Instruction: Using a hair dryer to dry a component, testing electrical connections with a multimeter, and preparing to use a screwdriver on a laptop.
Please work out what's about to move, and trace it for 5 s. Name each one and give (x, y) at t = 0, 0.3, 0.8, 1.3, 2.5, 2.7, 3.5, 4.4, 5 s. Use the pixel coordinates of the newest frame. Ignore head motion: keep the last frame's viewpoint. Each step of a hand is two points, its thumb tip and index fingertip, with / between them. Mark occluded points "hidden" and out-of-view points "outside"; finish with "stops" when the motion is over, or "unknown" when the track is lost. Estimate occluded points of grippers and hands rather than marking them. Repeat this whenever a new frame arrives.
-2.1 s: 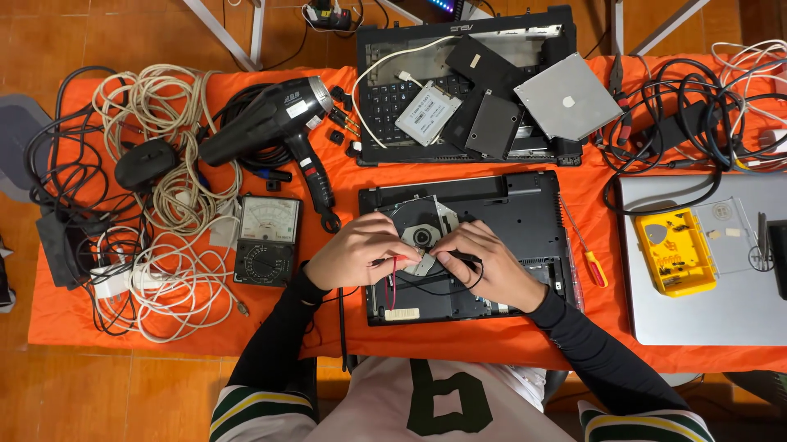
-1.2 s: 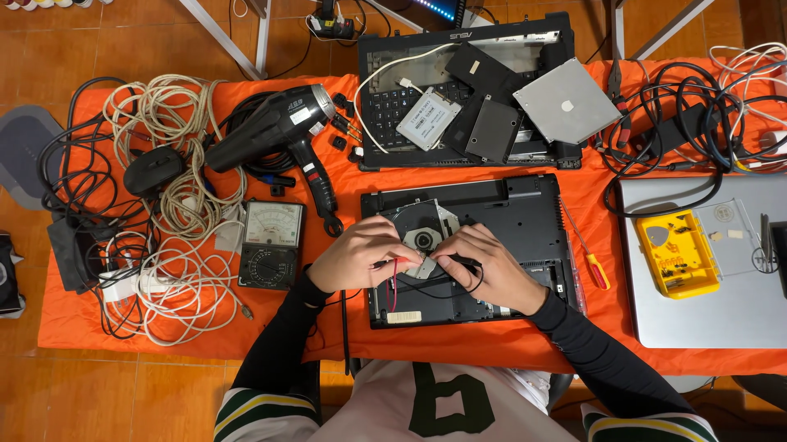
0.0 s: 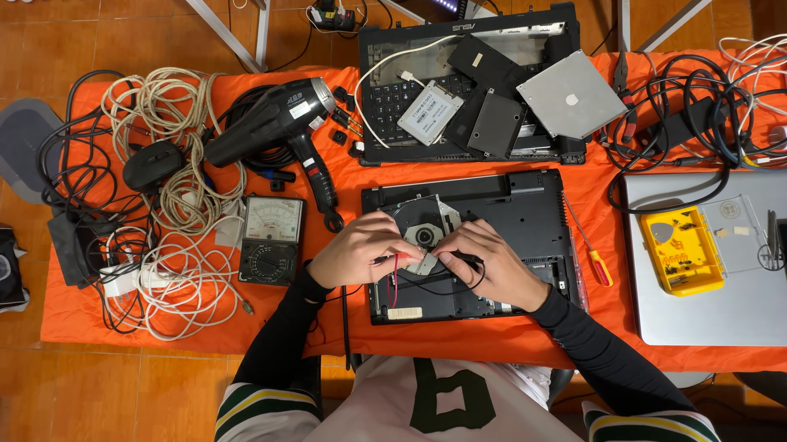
red multimeter probe: (402, 255) (402, 255) (402, 255) (402, 255) (400, 258) (401, 255) (394, 258) (376, 248) (378, 249)
black multimeter probe: (464, 255) (463, 256) (462, 256) (462, 256) (462, 257) (462, 255) (453, 250) (448, 241) (451, 243)
left hand: (412, 264)/(416, 257) (411, 263)/(417, 257) (411, 263)/(417, 256) (411, 262)/(417, 257) (410, 263)/(415, 256) (408, 259)/(413, 253) (405, 267)/(408, 260) (398, 250)/(392, 245) (398, 251)/(394, 246)
right hand: (441, 262)/(441, 256) (441, 262)/(440, 255) (441, 261)/(441, 255) (442, 261)/(441, 255) (442, 261)/(440, 254) (441, 256)/(438, 252) (434, 254)/(432, 248) stops

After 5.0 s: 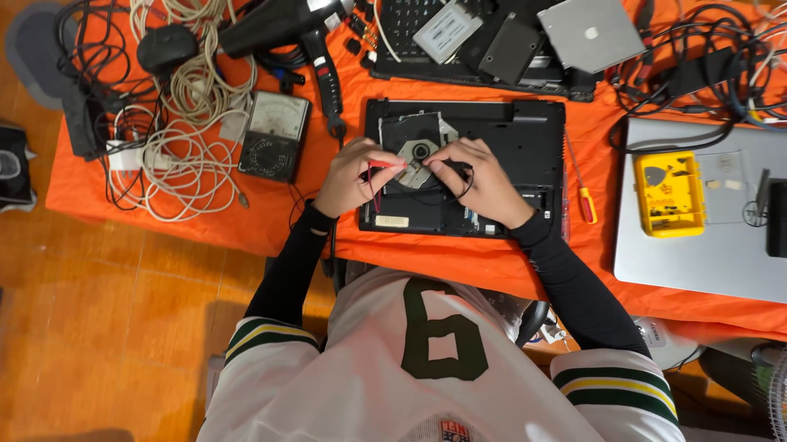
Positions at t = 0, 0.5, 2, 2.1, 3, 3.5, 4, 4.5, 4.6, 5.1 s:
red multimeter probe: (382, 163) (390, 179) (132, 120) (128, 115) hidden hidden hidden hidden hidden hidden
black multimeter probe: (451, 165) (460, 169) (170, 103) (168, 103) (183, 81) stops
laptop optical disc drive: (416, 150) (416, 150) (416, 150) (416, 150) (431, 150) (432, 145) (437, 86) (464, 41) (463, 52) (419, 57)
yellow and red screwdriver: (580, 185) (580, 185) (580, 185) (580, 185) (597, 183) (646, 159) (481, 72) (515, 27) (518, 29) (525, 102)
left hand: (401, 170)/(398, 161) (407, 184)/(408, 169) (150, 112)/(147, 109) (141, 121)/(138, 115) (416, 198)/(397, 96) (419, 198)/(419, 96) (430, 145)/(410, 30) (459, 102)/outside (463, 105)/(429, 22) (406, 76)/(400, 50)
right hand: (432, 170)/(431, 164) (437, 172)/(435, 160) (620, 200)/(618, 187) (626, 200)/(623, 192) (600, 210)/(615, 208) (653, 191)/(646, 179) (503, 88)/(477, 88) (521, 62)/(496, 67) (522, 66)/(499, 69) (540, 126)/(535, 106)

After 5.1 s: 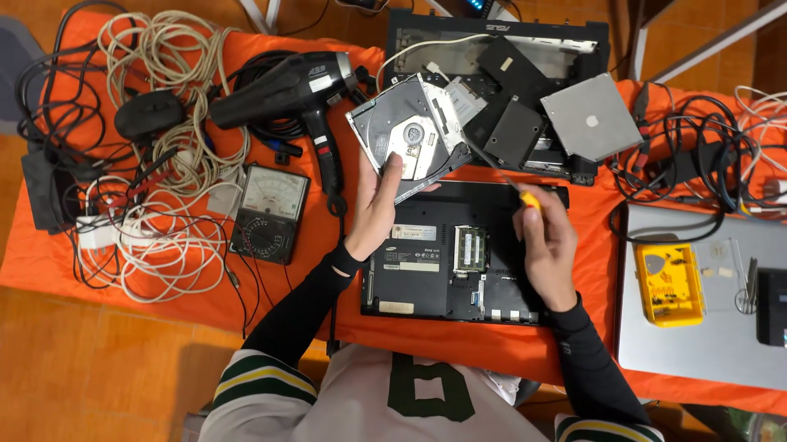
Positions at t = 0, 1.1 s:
left hand: (397, 159)/(389, 128) (412, 178)/(408, 143)

